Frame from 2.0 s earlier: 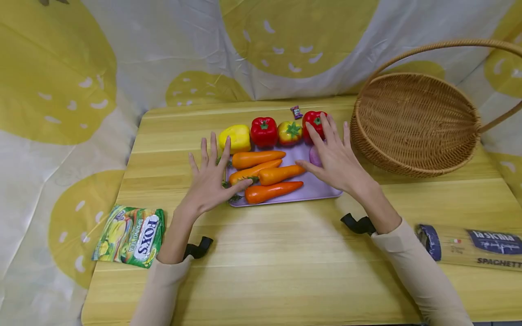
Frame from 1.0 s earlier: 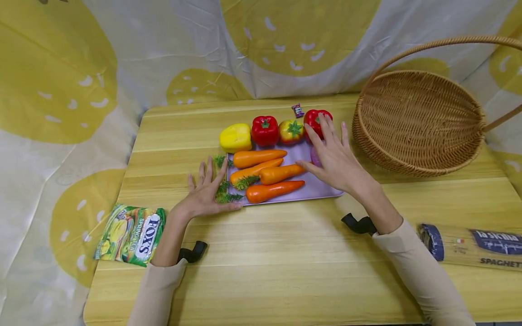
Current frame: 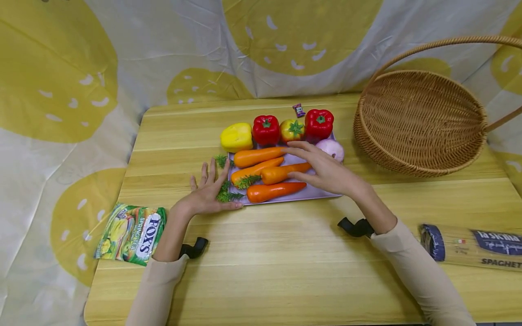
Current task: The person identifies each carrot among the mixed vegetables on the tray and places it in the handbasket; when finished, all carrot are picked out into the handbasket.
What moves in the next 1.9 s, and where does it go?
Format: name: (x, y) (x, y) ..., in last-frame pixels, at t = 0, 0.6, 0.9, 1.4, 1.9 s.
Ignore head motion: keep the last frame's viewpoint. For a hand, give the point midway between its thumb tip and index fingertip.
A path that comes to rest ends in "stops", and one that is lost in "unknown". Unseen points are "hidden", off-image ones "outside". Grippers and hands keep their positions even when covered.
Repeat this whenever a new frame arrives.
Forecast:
right hand: (280, 164) (269, 175) (269, 175) (267, 176) (266, 170)

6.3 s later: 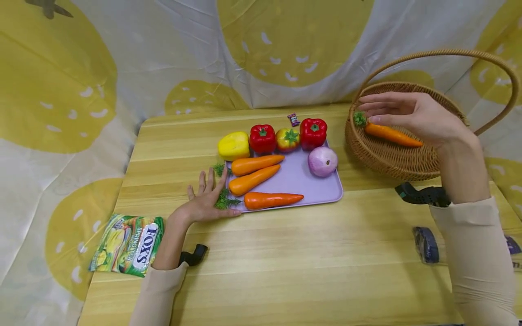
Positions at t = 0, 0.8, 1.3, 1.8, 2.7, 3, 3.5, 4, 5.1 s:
red-orange carrot with green leaves: (272, 200) (272, 200) (272, 200) (270, 201) (270, 201) (270, 200) (270, 200) (281, 194) (383, 109)
right hand: (365, 111) (277, 168) (262, 190) (256, 196) (253, 200) (253, 200) (255, 200) (267, 193) (376, 105)

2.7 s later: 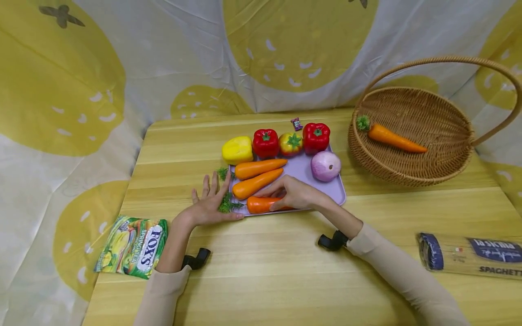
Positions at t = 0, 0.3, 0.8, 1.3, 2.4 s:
red-orange carrot with green leaves: (272, 205) (273, 204) (273, 203) (283, 197) (384, 115)
right hand: (256, 203) (256, 204) (258, 203) (270, 196) (378, 111)

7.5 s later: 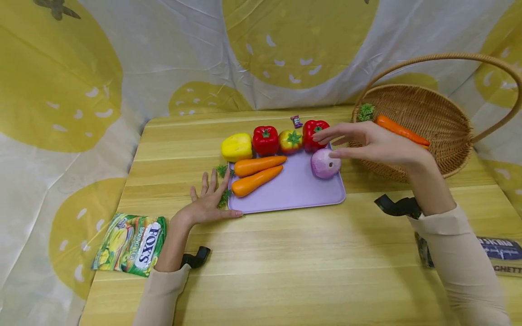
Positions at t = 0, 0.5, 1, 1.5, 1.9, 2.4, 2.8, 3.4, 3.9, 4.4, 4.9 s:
orange carrot with green leaves: (255, 181) (255, 181) (255, 181) (254, 181) (254, 182) (254, 185) (255, 186) (256, 193) (261, 196) (272, 198) (295, 183)
right hand: (320, 147) (267, 171) (244, 183) (241, 183) (241, 184) (242, 186) (240, 188) (241, 194) (247, 196) (257, 198) (281, 183)

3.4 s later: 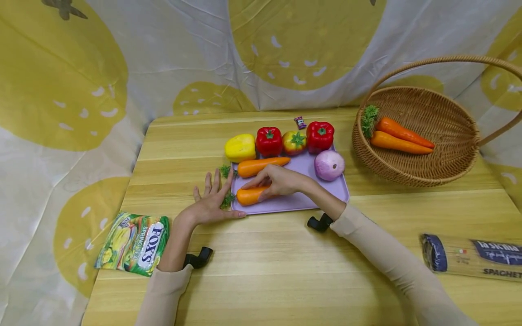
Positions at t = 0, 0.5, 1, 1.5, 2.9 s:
orange carrot with green leaves: (259, 194) (265, 197) (275, 199) (299, 184) (411, 117)
right hand: (245, 194) (250, 197) (260, 198) (285, 184) (396, 111)

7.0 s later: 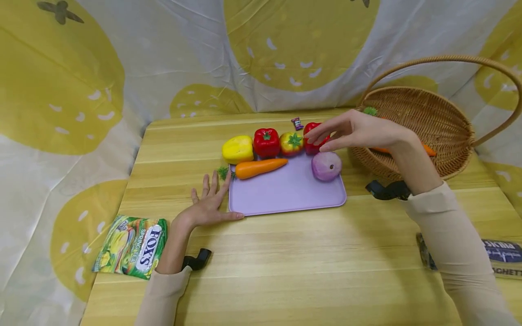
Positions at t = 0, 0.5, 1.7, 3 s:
orange carrot with green leaves: (259, 168) (259, 168) (258, 173) (288, 187)

